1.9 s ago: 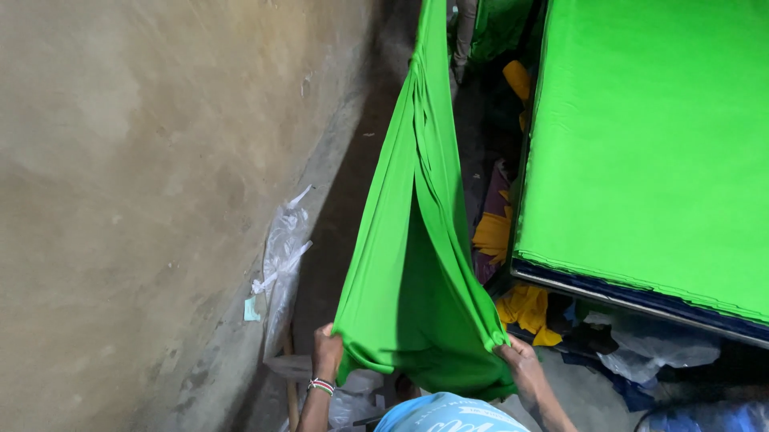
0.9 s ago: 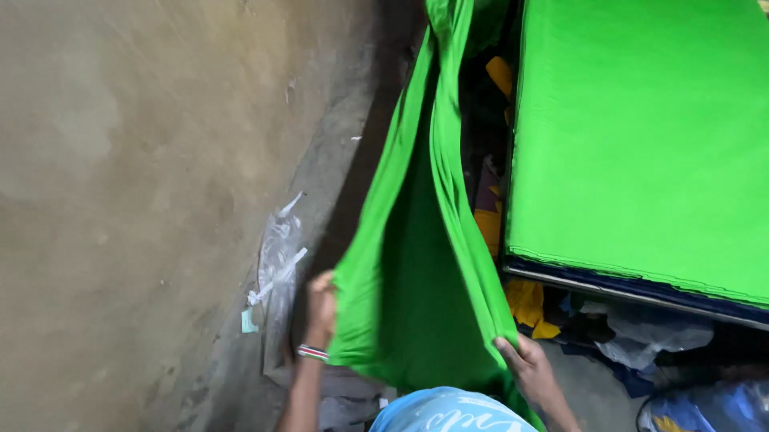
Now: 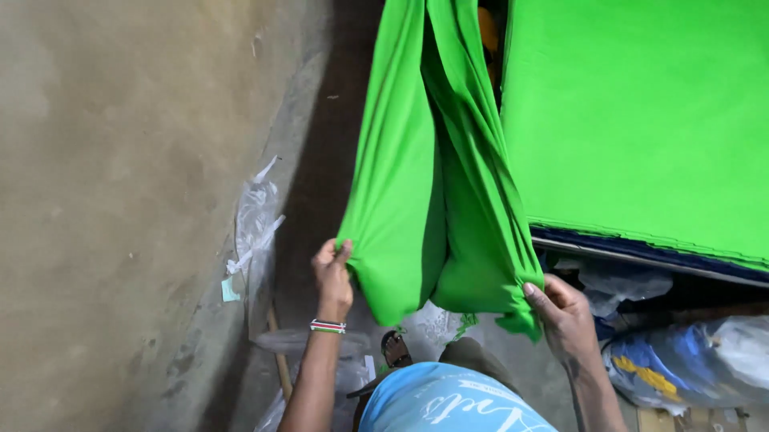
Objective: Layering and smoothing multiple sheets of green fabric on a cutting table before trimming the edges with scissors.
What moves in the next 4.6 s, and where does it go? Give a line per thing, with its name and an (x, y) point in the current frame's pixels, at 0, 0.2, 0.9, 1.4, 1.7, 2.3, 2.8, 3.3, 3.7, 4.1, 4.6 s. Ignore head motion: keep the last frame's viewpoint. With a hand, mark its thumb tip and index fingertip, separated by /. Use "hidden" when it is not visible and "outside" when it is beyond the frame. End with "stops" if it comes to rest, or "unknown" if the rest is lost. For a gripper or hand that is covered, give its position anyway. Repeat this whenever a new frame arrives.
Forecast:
green fabric sheet: (427, 150) (432, 142) (419, 134) (450, 120) (432, 142) (461, 153) (489, 178) (470, 151) (466, 148) (465, 158) (481, 172)
left hand: (351, 243)/(350, 245) (369, 239)/(367, 238) (145, 213)/(133, 211) (228, 202)/(230, 204) (297, 206)/(299, 206) (372, 241)/(366, 245) (426, 278)/(421, 284) (451, 289)/(454, 295) (434, 297)/(439, 301) (436, 307)/(441, 311) (440, 312)/(443, 311)
right hand: (528, 290)/(521, 288) (492, 283)/(493, 280) (670, 253)/(673, 245) (618, 263)/(614, 258) (606, 256)/(603, 250) (508, 294)/(516, 295) (493, 300)/(489, 298) (466, 311)/(466, 306) (454, 317)/(461, 319) (461, 324)/(460, 316) (463, 332)/(473, 338)

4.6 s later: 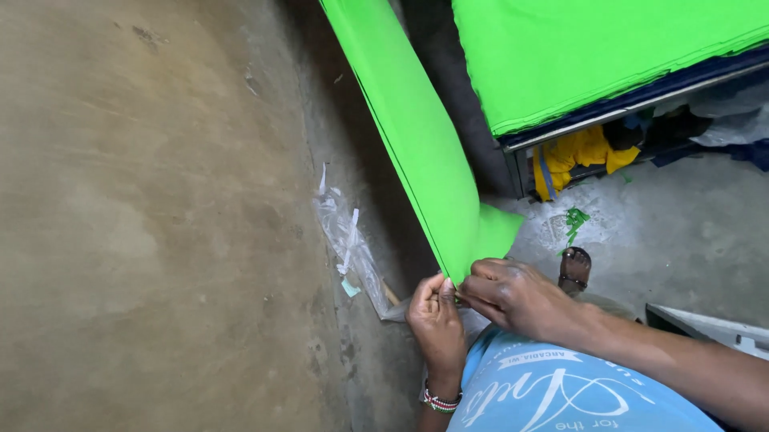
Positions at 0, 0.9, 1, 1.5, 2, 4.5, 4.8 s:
green fabric sheet: (417, 132) (408, 142) (409, 141) (410, 138) (413, 139) (510, 2) outside
left hand: (445, 283)/(451, 279) (449, 299)/(451, 291) (448, 299)/(450, 291) (444, 301)/(450, 294) (448, 306)/(453, 295) (312, 244)/(312, 244) (352, 194)/(352, 197)
right hand: (461, 300)/(475, 302) (462, 311)/(474, 309) (461, 310)/(473, 309) (464, 315)/(467, 313) (463, 317)/(476, 317) outside outside

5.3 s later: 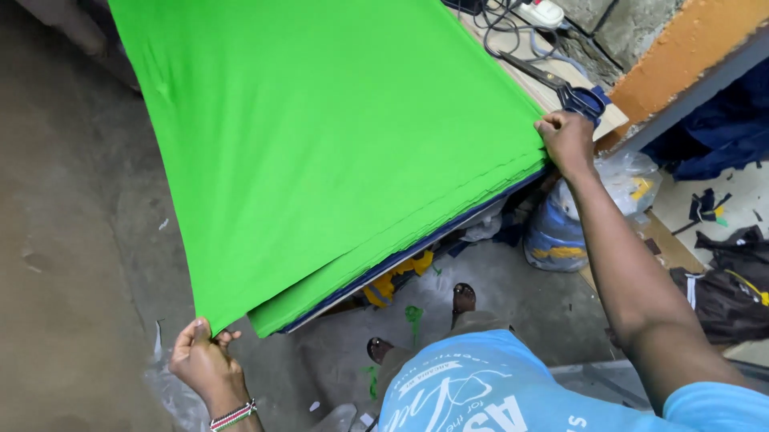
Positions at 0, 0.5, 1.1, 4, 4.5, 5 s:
green fabric sheet: (318, 114) (337, 136) (356, 158) (310, 124) (306, 106) (285, 112)
left hand: (203, 321)/(203, 321) (242, 324)/(240, 323) (252, 327)/(250, 328) (268, 249)/(241, 245) (317, 232)/(284, 225) (312, 234)/(276, 226)
right hand: (535, 123)/(540, 117) (552, 124)/(556, 123) (564, 136)/(563, 127) unknown

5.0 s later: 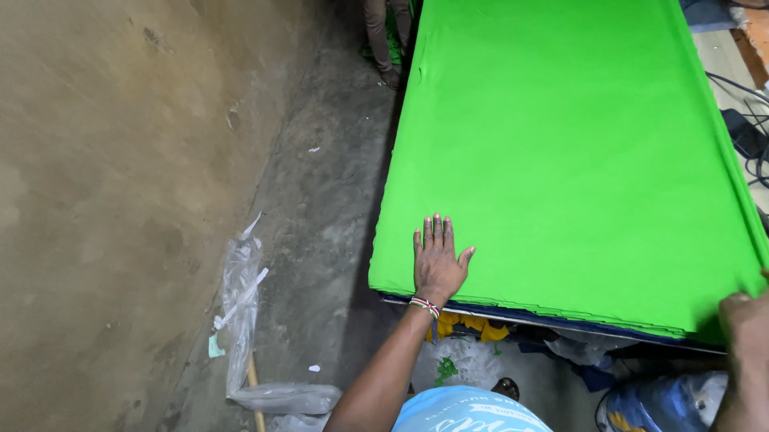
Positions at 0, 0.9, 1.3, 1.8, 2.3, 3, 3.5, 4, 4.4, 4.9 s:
left hand: (475, 246)/(448, 219) (473, 247)/(447, 219) (475, 252)/(449, 223) (474, 242)/(450, 213) (475, 241)/(451, 213) (477, 245)/(453, 215) (476, 249)/(453, 219) (420, 234)/(400, 221) (398, 244)/(368, 249) (407, 245)/(374, 247)
right hand: (732, 291)/(749, 267) (682, 277)/(700, 256) (687, 279)/(703, 267) (694, 270)/(712, 254) (688, 269)/(706, 252) (685, 272)/(702, 257) (687, 277)/(704, 260) (687, 280)/(704, 261) (698, 275)/(715, 259) (699, 275)/(717, 258)

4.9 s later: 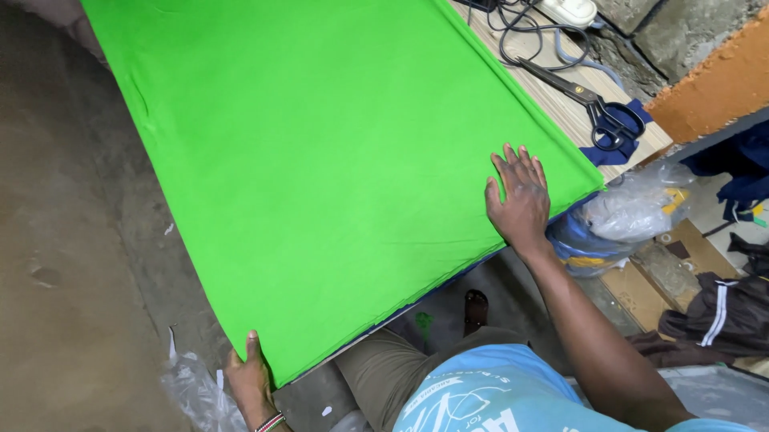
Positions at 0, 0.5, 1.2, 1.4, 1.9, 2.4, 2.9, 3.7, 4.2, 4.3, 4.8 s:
left hand: (252, 332)/(231, 350) (251, 330)/(232, 348) (249, 332)/(251, 335) (248, 333)/(251, 335) (249, 334)/(251, 335) (249, 334)/(250, 336) (250, 332)/(251, 333) (253, 330)/(255, 335) (252, 328)/(252, 336) stops

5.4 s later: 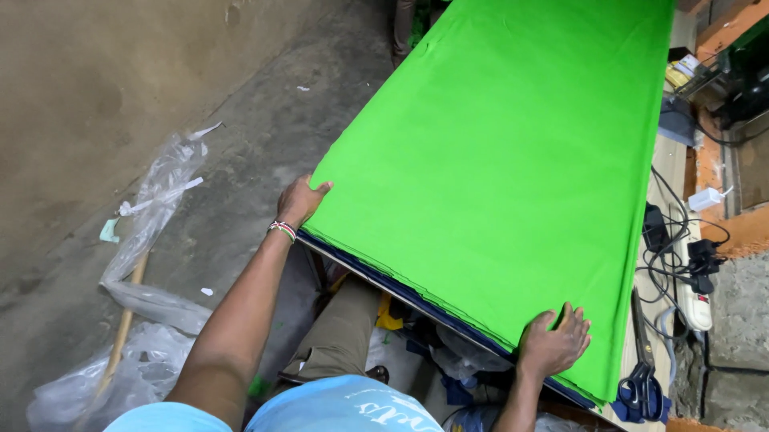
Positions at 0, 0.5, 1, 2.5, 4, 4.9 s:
green fabric sheet: hidden hidden hidden outside (270, 149) (181, 85)
left hand: (331, 182)/(316, 186) (341, 187)/(324, 189) (336, 188)/(326, 186) (203, 237)/(215, 247) (237, 217)/(252, 216) outside/(27, 172)
right hand: (553, 313)/(571, 306) (563, 317)/(578, 312) (496, 318)/(516, 304) (280, 257)/(277, 250) (271, 220)/(285, 215) (269, 189)/(269, 200)

